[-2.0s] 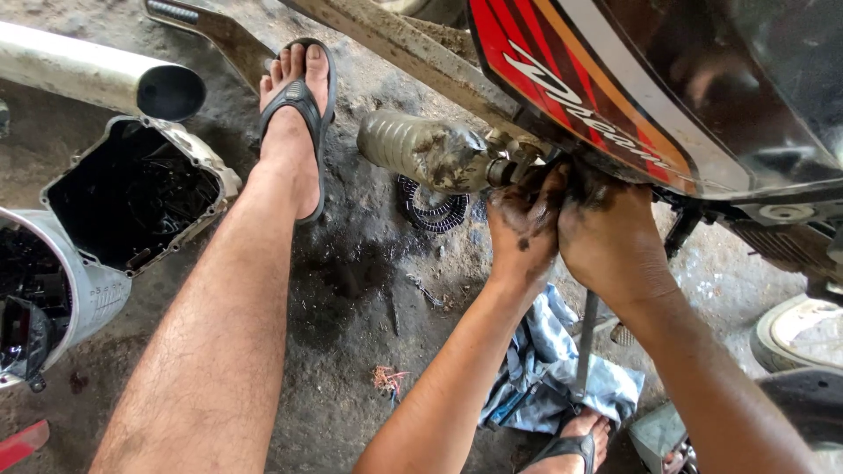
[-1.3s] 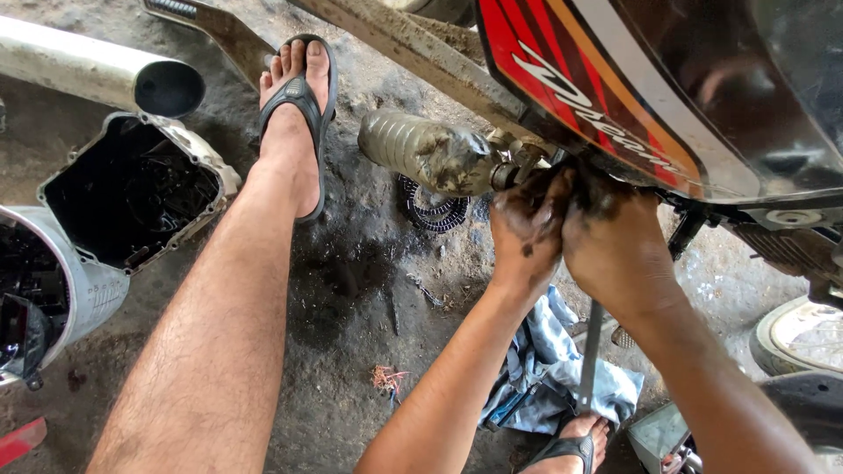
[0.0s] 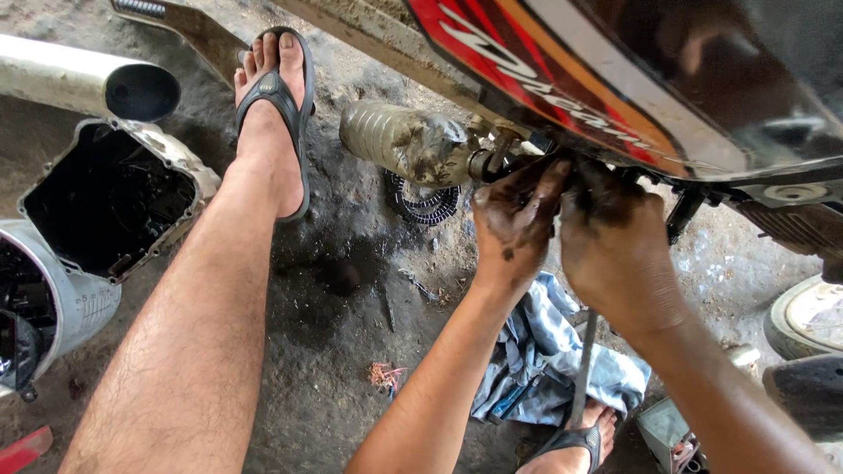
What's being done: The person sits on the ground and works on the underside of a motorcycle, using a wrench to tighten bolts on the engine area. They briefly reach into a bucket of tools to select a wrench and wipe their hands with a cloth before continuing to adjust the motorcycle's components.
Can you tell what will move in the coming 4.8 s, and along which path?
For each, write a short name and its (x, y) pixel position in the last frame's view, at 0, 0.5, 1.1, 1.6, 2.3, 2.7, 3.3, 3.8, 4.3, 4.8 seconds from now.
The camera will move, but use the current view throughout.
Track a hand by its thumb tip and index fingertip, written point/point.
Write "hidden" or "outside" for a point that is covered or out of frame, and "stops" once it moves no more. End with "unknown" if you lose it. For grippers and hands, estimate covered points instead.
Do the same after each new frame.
long flat metal blade tool: (589, 337) (574, 324) (588, 344) (587, 341) (582, 338) (609, 336) (586, 350) (578, 346) (570, 342) (580, 348)
left hand: (556, 164)/(564, 170) (562, 163)/(567, 178) (573, 176)/(573, 164) (575, 173)/(575, 162) (570, 171)/(570, 158) (555, 170)/(555, 162) (566, 180)/(562, 166) (553, 171)/(556, 162) (562, 179)/(563, 167) (563, 181)/(563, 168)
right hand: (565, 198)/(567, 185) (572, 190)/(566, 188) (587, 202)/(581, 181) (590, 194)/(576, 186) (583, 191)/(567, 196) (578, 180)/(573, 200) (575, 231)/(569, 204) (567, 201)/(564, 186) (574, 202)/(565, 183) (579, 209)/(569, 187)

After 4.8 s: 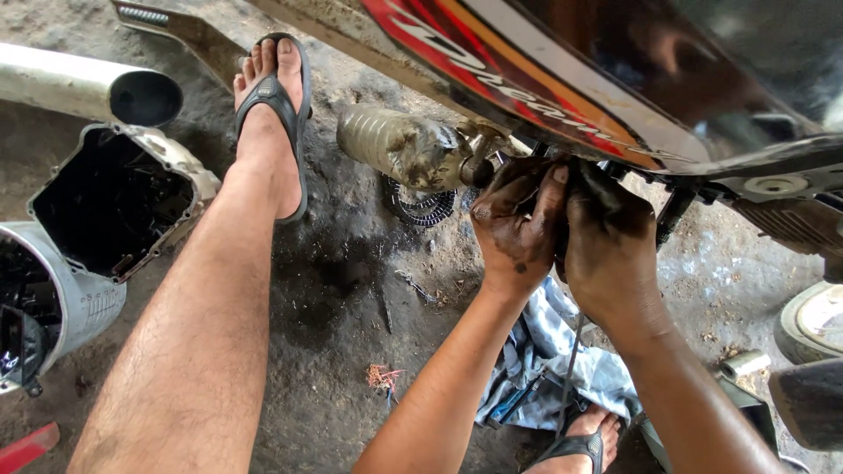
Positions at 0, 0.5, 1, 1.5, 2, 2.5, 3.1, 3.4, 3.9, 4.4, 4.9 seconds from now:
long flat metal blade tool: (577, 338) (572, 335) (581, 336) (584, 344) (565, 327) (566, 322) (582, 342) (587, 344) (595, 347) hidden hidden

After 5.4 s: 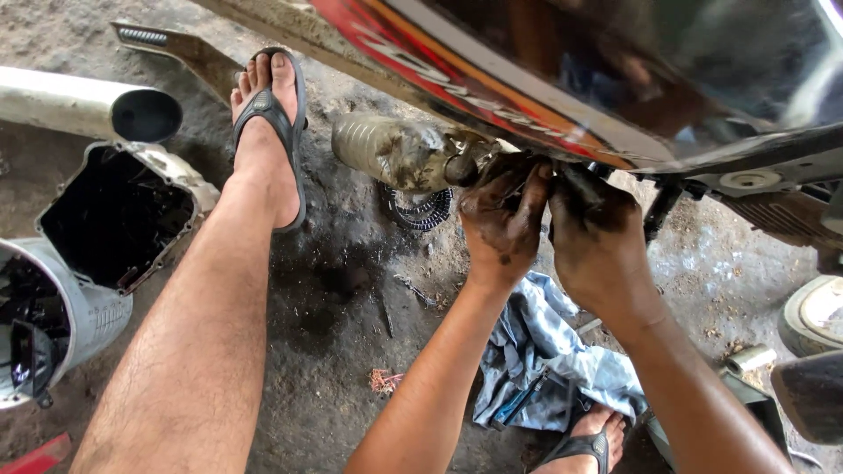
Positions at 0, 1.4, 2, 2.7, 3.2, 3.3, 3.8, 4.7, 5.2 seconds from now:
long flat metal blade tool: hidden (554, 344) (529, 300) hidden hidden hidden hidden (558, 375) (586, 309)
left hand: (539, 168)/(543, 159) (523, 191)/(522, 189) (527, 166)/(520, 155) (503, 175)/(495, 161) (510, 173)/(504, 158) (508, 174)/(502, 159) (496, 173)/(497, 163) (526, 194)/(521, 193) (520, 211)/(525, 225)
right hand: (553, 195)/(547, 171) (535, 234)/(528, 216) (530, 205)/(535, 183) (522, 203)/(521, 184) (514, 209)/(519, 195) (515, 207)/(519, 194) (522, 212)/(527, 196) (534, 268)/(533, 255) (578, 325)/(579, 306)

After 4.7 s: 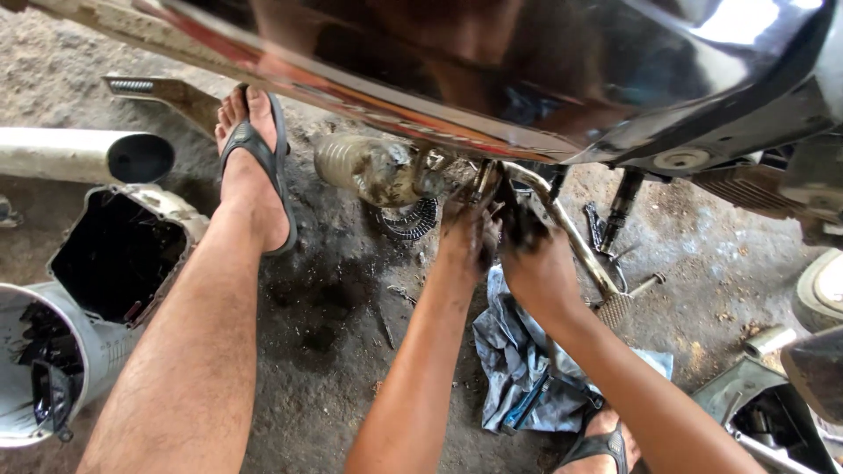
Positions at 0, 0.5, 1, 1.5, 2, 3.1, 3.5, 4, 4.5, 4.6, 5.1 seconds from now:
long flat metal blade tool: (552, 353) (561, 283) (590, 394) hidden hidden (657, 367) (637, 357) (641, 347) (639, 352) (628, 345) (620, 345)
left hand: (495, 183)/(493, 183) (488, 200)/(496, 213) (515, 199)/(514, 180) (536, 146)/(525, 130) (527, 146)/(523, 133) (524, 148)/(519, 138) (517, 143)/(520, 131) (514, 143)/(515, 124) (513, 137)/(522, 118) (513, 138)/(521, 119) (472, 153)/(504, 128)
right hand: (515, 252)/(513, 240) (555, 300)/(555, 282) (561, 276)/(555, 244) (613, 212)/(619, 205) (574, 197)/(591, 197) (561, 189)/(585, 184) (553, 188)/(572, 178) (563, 178)/(575, 166) (550, 183)/(566, 173) (551, 184)/(564, 172) (519, 185)/(535, 170)

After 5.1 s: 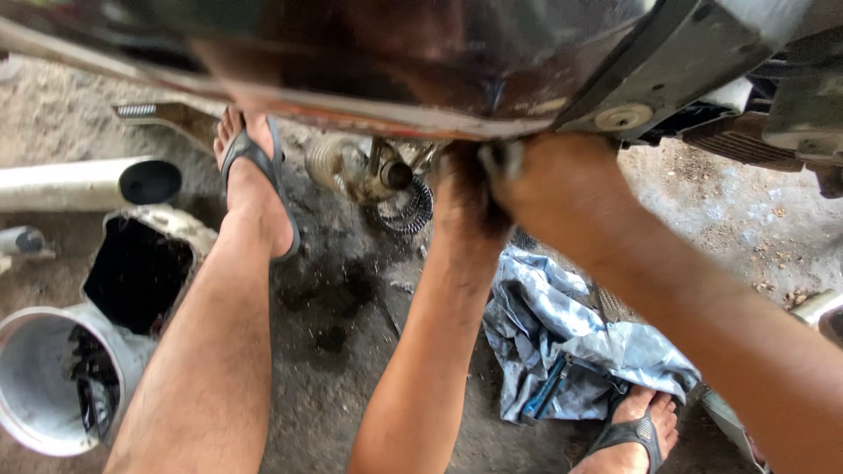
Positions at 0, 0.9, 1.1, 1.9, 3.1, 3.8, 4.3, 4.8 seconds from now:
long flat metal blade tool: (620, 314) (599, 314) (582, 315) (553, 320) (529, 330) (582, 326) (625, 324) (591, 321)
left hand: (457, 137)/(488, 109) (490, 132)/(499, 125) (482, 130)/(493, 107) (491, 150)/(497, 139) (490, 134)/(477, 105) (486, 123)/(472, 99) (498, 132)/(492, 112) (494, 119)/(486, 97)
right hand: (506, 164)/(523, 147) (523, 180)/(517, 162) (518, 180)/(509, 163) (523, 208)/(515, 190) (508, 189)/(509, 175) (520, 156)/(535, 161) (548, 177)/(552, 156) (536, 176)/(536, 157)

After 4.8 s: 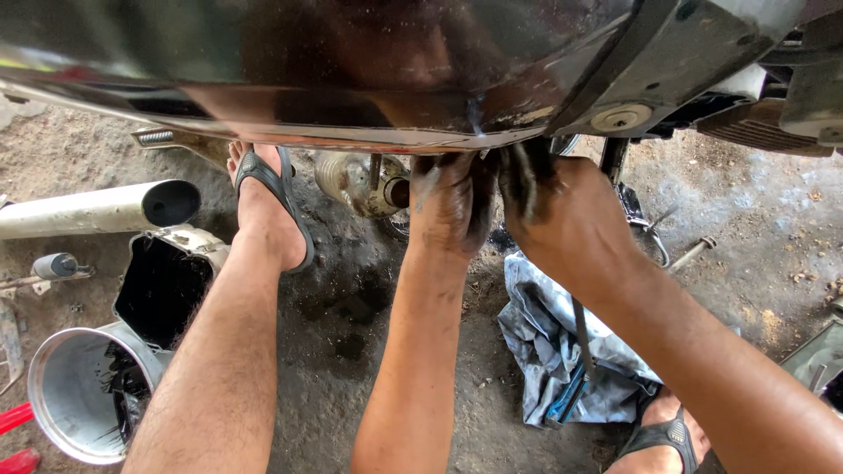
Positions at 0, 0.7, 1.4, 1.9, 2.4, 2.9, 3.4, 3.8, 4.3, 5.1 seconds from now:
long flat metal blade tool: (581, 327) hidden hidden (647, 296) (652, 301) (642, 303) (599, 311) (592, 310) (612, 320) (598, 342)
left hand: (470, 134)/(463, 111) (485, 131)/(478, 106) (485, 134)/(461, 109) (487, 136)/(460, 108) (488, 138)/(464, 113) (488, 140)/(462, 116) (465, 137)/(462, 118) (458, 137)/(455, 121) (475, 153)/(450, 122) (459, 140)/(477, 123)
right hand: (517, 185)/(516, 167) (549, 165)/(561, 161) (554, 150)/(553, 137) (546, 167)/(545, 152) (548, 165)/(544, 147) (545, 162)/(546, 152) (522, 172)/(520, 168) (517, 175)/(514, 163) (514, 184)/(520, 169) (512, 204)/(512, 188)

